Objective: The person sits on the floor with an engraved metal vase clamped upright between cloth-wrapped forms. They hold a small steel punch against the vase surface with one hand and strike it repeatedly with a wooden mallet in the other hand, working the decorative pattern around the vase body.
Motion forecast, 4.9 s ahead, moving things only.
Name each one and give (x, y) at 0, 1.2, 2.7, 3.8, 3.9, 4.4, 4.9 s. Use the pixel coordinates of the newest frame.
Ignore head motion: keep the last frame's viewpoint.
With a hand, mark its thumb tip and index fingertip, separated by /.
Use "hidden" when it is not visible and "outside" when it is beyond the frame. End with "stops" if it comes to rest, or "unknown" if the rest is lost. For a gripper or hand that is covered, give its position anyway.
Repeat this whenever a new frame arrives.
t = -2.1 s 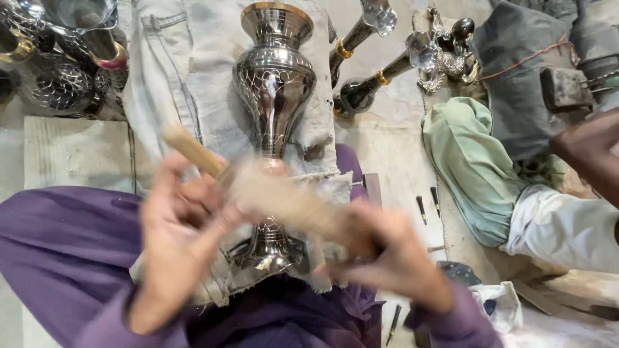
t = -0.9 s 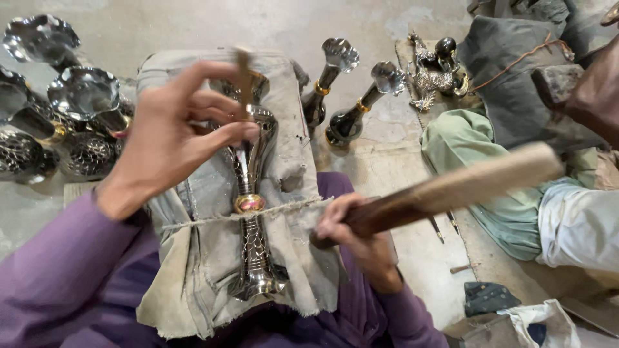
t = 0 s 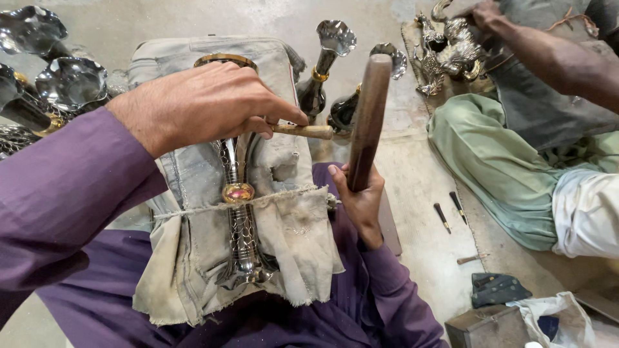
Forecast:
small wooden-handled engraving punch: (295, 130) (285, 128) (222, 115) (279, 129) (282, 130) (280, 134) (279, 134)
flat wooden mallet: (368, 126) (355, 155) (305, 83) (338, 125) (403, 119) (405, 125) (423, 126)
left hand: (272, 133)/(302, 114) (255, 126)/(291, 108) (229, 132)/(216, 98) (259, 136)/(283, 113) (257, 137)/(283, 114) (263, 144)/(284, 117) (263, 146)/(283, 121)
right hand: (334, 167)/(343, 169) (337, 170)/(346, 169) (335, 100)/(313, 54) (337, 174)/(348, 159) (343, 169)/(357, 155) (346, 175)/(358, 158) (350, 175)/(364, 161)

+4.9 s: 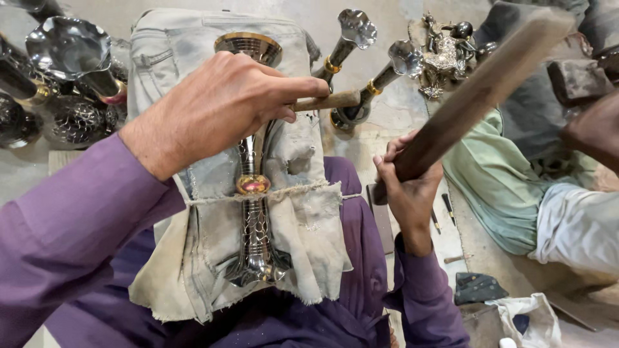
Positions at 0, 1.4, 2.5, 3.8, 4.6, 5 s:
small wooden-handled engraving punch: (317, 102) (307, 113) (302, 114) (245, 78) (205, 80) (238, 66)
flat wooden mallet: (472, 104) (433, 139) (463, 141) (495, 48) (492, 24) (423, 42)
left hand: (296, 116)/(323, 86) (279, 119)/(313, 94) (269, 119)/(306, 97) (232, 101)/(226, 71) (227, 100)/(187, 64) (243, 90)/(224, 53)
right hand: (380, 157)/(398, 141) (375, 162)/(392, 151) (385, 151)/(404, 141) (479, 81)/(499, 39) (473, 51)/(462, 35) (457, 81)/(450, 35)

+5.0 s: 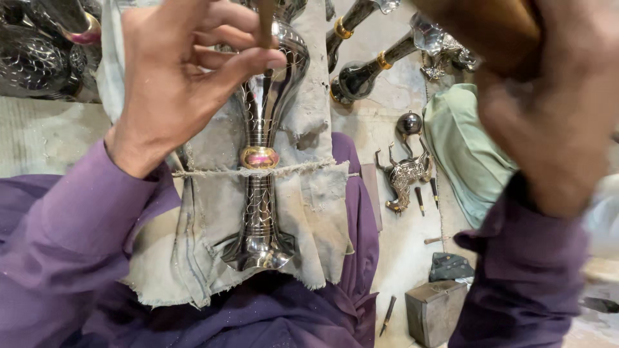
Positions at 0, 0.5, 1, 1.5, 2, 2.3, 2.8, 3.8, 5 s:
small wooden-handled engraving punch: (266, 21) (344, 38) (347, 49) (342, 51) (337, 60) (336, 69) (333, 83) (306, 61) (312, 56)
flat wooden mallet: (479, 27) (393, 65) (424, 48) (428, 53) (425, 60) (441, 71) (455, 91) (475, 92) (404, 45)
left hand: (266, 53)/(252, 2) (311, 71)/(340, 18) (317, 53)/(359, 21) (314, 64)/(350, 26) (302, 71)/(338, 41) (307, 78)/(345, 44) (299, 88)/(340, 60) (280, 78)/(312, 39) (286, 83)/(310, 31)
right hand: (502, 78)/(516, 23) (409, 125)/(427, 83) (434, 111)/(463, 79) (431, 111)/(456, 86) (437, 114)/(461, 86) (431, 122)/(455, 103) (429, 127)/(458, 116) (409, 144)/(433, 129) (484, 114)/(511, 55)

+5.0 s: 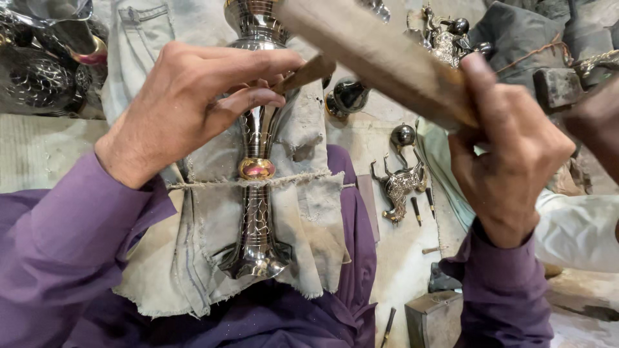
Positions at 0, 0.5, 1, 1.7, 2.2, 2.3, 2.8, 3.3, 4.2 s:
small wooden-handled engraving punch: (302, 76) (295, 72) (266, 59) (291, 58) (317, 74) (315, 73) (313, 89) (322, 117) (304, 92)
flat wooden mallet: (387, 64) (366, 44) (343, 27) (425, 29) (395, 62) (479, 61) (504, 61) (536, 150) (451, 79)
left hand: (278, 100)/(299, 54) (271, 98)/(285, 51) (258, 84)/(253, 42) (279, 89)/(281, 42) (293, 100)/(309, 57) (292, 101)/(311, 51) (290, 109)/(314, 69) (288, 120)/(324, 97) (280, 102)/(298, 72)
right hand: (463, 126)/(482, 73) (471, 84)/(465, 25) (472, 60)/(458, 6) (436, 84)/(453, 18) (454, 120)/(474, 62) (460, 120)/(489, 63) (440, 123)/(473, 75) (429, 140)/(464, 110) (458, 130)/(491, 92)

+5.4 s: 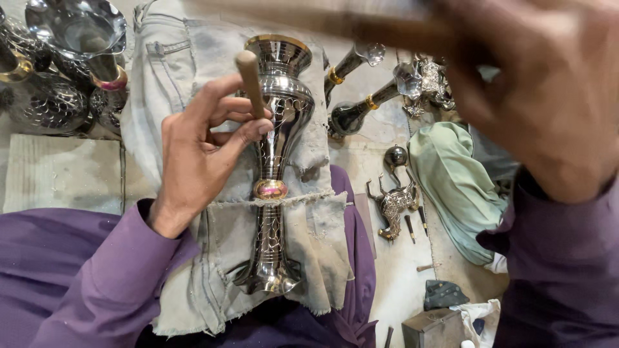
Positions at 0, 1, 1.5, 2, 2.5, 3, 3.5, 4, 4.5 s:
small wooden-handled engraving punch: (253, 90) (301, 102) (317, 105) (317, 103) (317, 111) (316, 116) (315, 139) (315, 141) (290, 119)
flat wooden mallet: (353, 21) (368, 66) (462, 80) (391, 85) (394, 94) (395, 98) (397, 127) (404, 120) (392, 89)
left hand: (263, 122)/(251, 74) (288, 130)/(298, 80) (300, 130)/(313, 85) (297, 130)/(312, 88) (294, 136)/(313, 95) (293, 140)/(315, 98) (293, 150)/(322, 125) (287, 150)/(317, 130) (274, 141)/(290, 102)
right hand: (476, 60)/(478, 29) (418, 106)/(409, 51) (455, 124)/(479, 79) (443, 129)/(453, 82) (442, 132)/(451, 87) (444, 136)/(450, 88) (444, 134)/(452, 103) (441, 134)/(442, 104) (469, 98)/(461, 72)

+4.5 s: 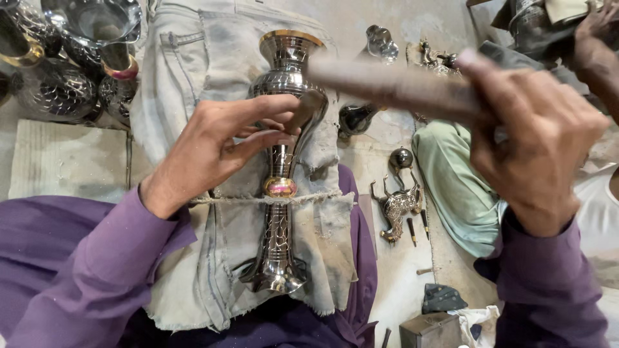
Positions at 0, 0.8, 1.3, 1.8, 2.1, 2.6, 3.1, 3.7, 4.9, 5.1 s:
small wooden-handled engraving punch: (302, 115) (247, 89) (239, 92) (312, 103) (315, 105) (319, 119) (314, 121) (275, 100) (210, 97) (216, 164)
flat wooden mallet: (406, 89) (465, 1) outside (364, 89) (454, 79) (398, 105) (494, 103) (454, 101) (377, 168) (256, 291)
left hand: (284, 137)/(303, 98) (265, 123)/(247, 80) (262, 126)/(238, 90) (293, 132)/(308, 88) (295, 132)/(316, 88) (297, 144)/(319, 100) (293, 144)/(316, 107) (276, 131)/(279, 86) (234, 134)/(216, 91) (238, 191)/(223, 148)
right hand: (484, 101)/(478, 75) (456, 29)/outside (432, 23)/outside (427, 126)/(410, 68) (455, 121)/(463, 65) (447, 136)/(456, 86) (457, 149)/(476, 126) (445, 154)/(472, 107) (378, 230)/(390, 198) (317, 298)/(317, 266)

